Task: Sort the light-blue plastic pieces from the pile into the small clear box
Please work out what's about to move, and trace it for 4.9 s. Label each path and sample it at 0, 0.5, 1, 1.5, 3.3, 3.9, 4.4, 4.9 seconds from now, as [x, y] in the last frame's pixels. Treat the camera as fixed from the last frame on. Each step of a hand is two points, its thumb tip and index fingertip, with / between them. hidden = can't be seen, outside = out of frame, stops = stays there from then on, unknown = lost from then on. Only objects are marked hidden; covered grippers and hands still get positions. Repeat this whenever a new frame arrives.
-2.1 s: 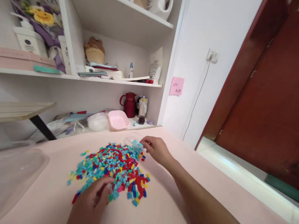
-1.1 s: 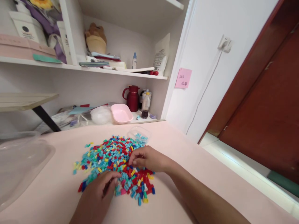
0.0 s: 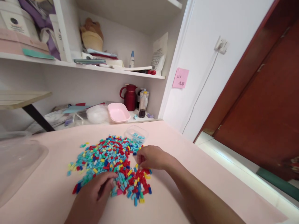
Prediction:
left hand: [112, 180]/[116, 178] [113, 181]/[116, 178] [113, 181]/[117, 179] [112, 182]/[117, 180] [130, 204]/[137, 189] [106, 180]/[114, 171] unknown
right hand: [142, 169]/[142, 166] [141, 167]/[139, 165] [140, 163]/[134, 162] [139, 168]/[138, 163] [135, 154]/[131, 156] [138, 162]/[136, 163] [144, 180]/[146, 181] [127, 157]/[125, 161]

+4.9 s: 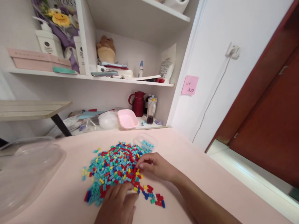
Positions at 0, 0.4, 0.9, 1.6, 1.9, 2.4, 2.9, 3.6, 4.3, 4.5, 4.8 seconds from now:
light-blue plastic piece: hidden hidden hidden hidden hidden [126, 183] [126, 183] [139, 156] hidden hidden hidden
left hand: [131, 202]/[138, 198] [114, 184]/[121, 177] [114, 184]/[122, 180] [116, 184]/[124, 182] [116, 183]/[123, 181] [125, 187]/[124, 185] [123, 186]/[125, 184] [120, 182]/[117, 175] [117, 180]/[117, 179] [119, 181]/[119, 180] [119, 182]/[121, 182]
right hand: [139, 166]/[136, 169] [137, 171]/[132, 172] [141, 175]/[134, 172] [136, 180]/[129, 181] [135, 175]/[131, 177] [127, 182]/[127, 184] [128, 186]/[127, 183] [141, 156]/[139, 156] [144, 165]/[141, 166] [135, 177]/[129, 177] [132, 183]/[127, 183]

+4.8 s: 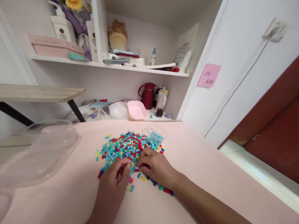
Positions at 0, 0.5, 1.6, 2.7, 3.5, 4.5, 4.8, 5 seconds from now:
right hand: [141, 169]/[136, 168] [141, 169]/[134, 169] [139, 168]/[136, 171] [153, 153]/[149, 154] [144, 169]/[143, 168] [160, 136]/[158, 135] [170, 131]/[165, 126] [166, 143]/[162, 145]

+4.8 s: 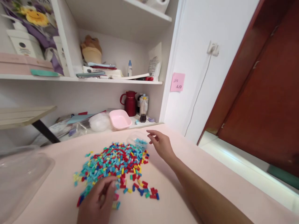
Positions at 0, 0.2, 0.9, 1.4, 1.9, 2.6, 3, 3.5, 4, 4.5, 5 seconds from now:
left hand: [116, 183]/[116, 182] [118, 186]/[118, 184] [94, 178]/[95, 175] [95, 179]/[96, 176] [96, 178]/[97, 176] [97, 176]/[96, 175] [95, 178]/[96, 176] [96, 179]/[97, 176] [96, 179]/[97, 176] stops
right hand: [150, 137]/[147, 134] [147, 151]/[144, 153] [140, 191]/[131, 186] [125, 195]/[117, 199] [121, 204]/[115, 210] [150, 136]/[147, 134] [124, 179]/[117, 180] [128, 189]/[116, 193] [126, 192]/[120, 187] [128, 193]/[121, 185] [132, 182]/[123, 183]

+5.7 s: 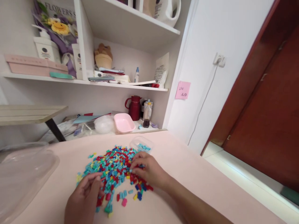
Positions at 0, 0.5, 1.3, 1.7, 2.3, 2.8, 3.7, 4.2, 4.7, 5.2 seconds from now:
light-blue plastic piece: [131, 170] [155, 140] hidden hidden hidden hidden hidden hidden hidden hidden
light-blue plastic piece: hidden hidden hidden hidden hidden hidden [126, 195] [137, 155] [154, 140] [153, 138]
left hand: [102, 177]/[100, 176] [104, 177]/[101, 176] [98, 179]/[96, 177] [96, 177]/[94, 177] [96, 181]/[97, 177] [99, 181]/[100, 178] [101, 179]/[101, 177] stops
right hand: [133, 170]/[131, 170] [155, 141]/[154, 142] [157, 155]/[154, 157] [146, 167]/[143, 169] [126, 206]/[120, 197] [132, 194]/[123, 194] [131, 193]/[123, 196] [138, 157]/[137, 158] [153, 141]/[152, 141] [155, 142]/[153, 136]

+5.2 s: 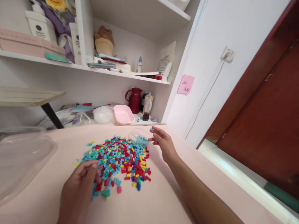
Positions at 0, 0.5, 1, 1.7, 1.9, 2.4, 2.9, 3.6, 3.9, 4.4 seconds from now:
pile of colorful plastic pieces: [116, 160] [116, 160] [116, 160] [116, 160] [116, 160] [116, 160] [116, 160] [116, 164] [115, 171] [115, 164]
light-blue plastic piece: hidden hidden hidden [119, 184] [118, 183] [147, 136] hidden hidden hidden hidden
left hand: [99, 166]/[98, 165] [98, 166]/[97, 164] [97, 167]/[97, 164] [97, 167]/[99, 165] [98, 167]/[99, 165] [99, 165]/[99, 164] [92, 165]/[91, 162] [103, 168]/[108, 166] [110, 169]/[116, 163] [81, 166]/[83, 162]
right hand: [154, 134]/[152, 128] [150, 135]/[147, 134] [123, 180]/[119, 184] [122, 183]/[120, 186] [123, 180]/[120, 185] [147, 138]/[147, 139] [149, 151]/[149, 156] [129, 175]/[123, 164] [124, 175]/[116, 162] outside

